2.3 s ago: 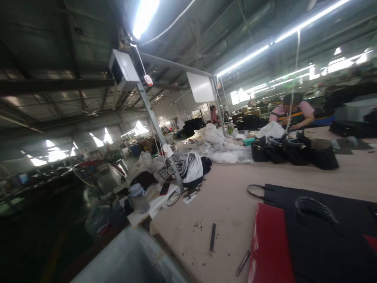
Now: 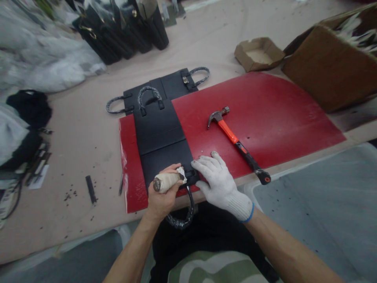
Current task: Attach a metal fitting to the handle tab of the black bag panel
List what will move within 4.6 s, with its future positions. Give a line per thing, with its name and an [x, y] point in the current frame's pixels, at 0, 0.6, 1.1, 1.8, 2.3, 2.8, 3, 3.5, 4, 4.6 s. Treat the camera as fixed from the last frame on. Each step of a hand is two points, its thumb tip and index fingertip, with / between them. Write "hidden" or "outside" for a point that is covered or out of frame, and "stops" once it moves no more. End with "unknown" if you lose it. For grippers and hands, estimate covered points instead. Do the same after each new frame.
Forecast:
cloth-wrapped punch tool: [168, 181] [173, 181] [173, 187] [177, 179] [179, 173] [180, 188] [182, 195] [182, 201] [179, 188] [178, 174]
left hand: [181, 179]/[178, 173] [184, 179]/[181, 174] [184, 182]/[180, 177] [186, 178]/[185, 172] [186, 176]/[187, 167] [187, 182]/[185, 175] [188, 187]/[185, 182] [188, 190]/[187, 183] [187, 183]/[185, 176] [186, 176]/[185, 167]

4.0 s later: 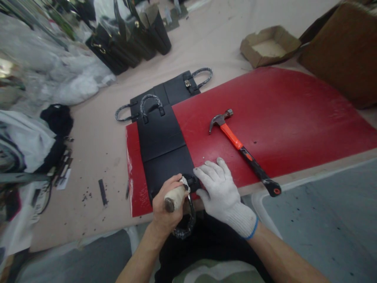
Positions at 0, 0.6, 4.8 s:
cloth-wrapped punch tool: [176, 197] [175, 187] [82, 206]
black bag panel with handles: [165, 150] [165, 150] [161, 140]
left hand: [185, 192]/[183, 185] [184, 185]/[184, 175] [162, 191]/[169, 188]
right hand: [202, 188]/[194, 171] [205, 186]/[197, 171] [191, 174]/[186, 176]

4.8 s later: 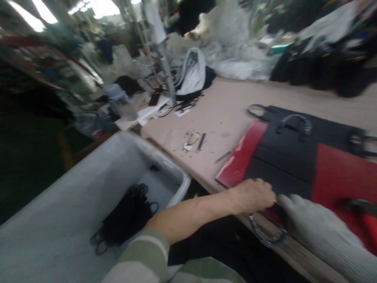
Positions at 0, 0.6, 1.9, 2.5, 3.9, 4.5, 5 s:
flat dark steel punch: [201, 141] [201, 141] [201, 141] [201, 141] [201, 141] [201, 141] [203, 150]
thin round metal punch: [224, 156] [224, 156] [260, 168] [280, 188] [221, 149] hidden hidden
black bag panel with handles: [283, 161] [272, 167] stops
left hand: [267, 198]/[264, 199] [241, 192]/[251, 201] [253, 168]/[244, 163] [269, 187]/[265, 187] [218, 152]/[217, 152] [196, 147]/[193, 146] [198, 151]/[194, 150]
right hand: [287, 209]/[276, 206] [296, 227]/[280, 224] [280, 216]/[283, 202] [280, 216]/[283, 202] [284, 213]/[284, 201] [280, 213]/[280, 201] [279, 214]/[281, 202]

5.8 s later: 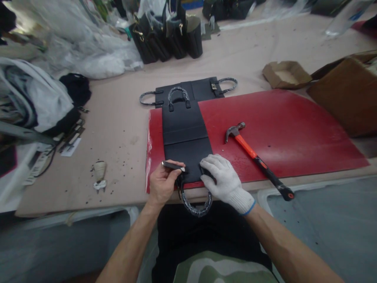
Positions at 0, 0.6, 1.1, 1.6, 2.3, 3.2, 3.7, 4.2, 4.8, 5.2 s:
orange and black claw hammer: [256, 157] [256, 157] [256, 157] [256, 157] [256, 155] [337, 144] [236, 153] [242, 151] stops
flat dark steel punch: [173, 166] [178, 171] [178, 170] [182, 171] [185, 171] [185, 169] [185, 173] [186, 171] [177, 166] [185, 166]
left hand: [181, 168]/[177, 164] [181, 173]/[181, 169] [181, 173]/[181, 169] [183, 173]/[185, 169] [187, 172]/[190, 169] [187, 171]/[191, 168] [187, 172]/[190, 170] [189, 173]/[191, 170] [180, 170]/[181, 167] [188, 171]/[189, 170]
right hand: [204, 175]/[200, 165] [204, 175]/[201, 165] [204, 176]/[201, 165] [204, 175]/[201, 165] [259, 160]/[260, 153] [274, 177]/[252, 171] [232, 155]/[238, 157] [203, 167]/[199, 156] stops

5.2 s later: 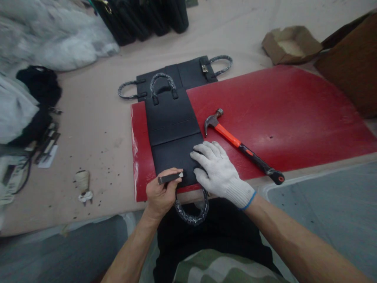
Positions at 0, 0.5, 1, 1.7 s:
flat dark steel punch: [170, 178] [172, 178] [177, 179] [183, 170]
left hand: [179, 176]/[179, 174] [179, 176]/[181, 174] [183, 177]/[185, 175] [183, 175]/[187, 172]
right hand: [198, 168]/[191, 155] [198, 169]/[191, 155] [198, 168]/[191, 155] [250, 156]/[249, 143]

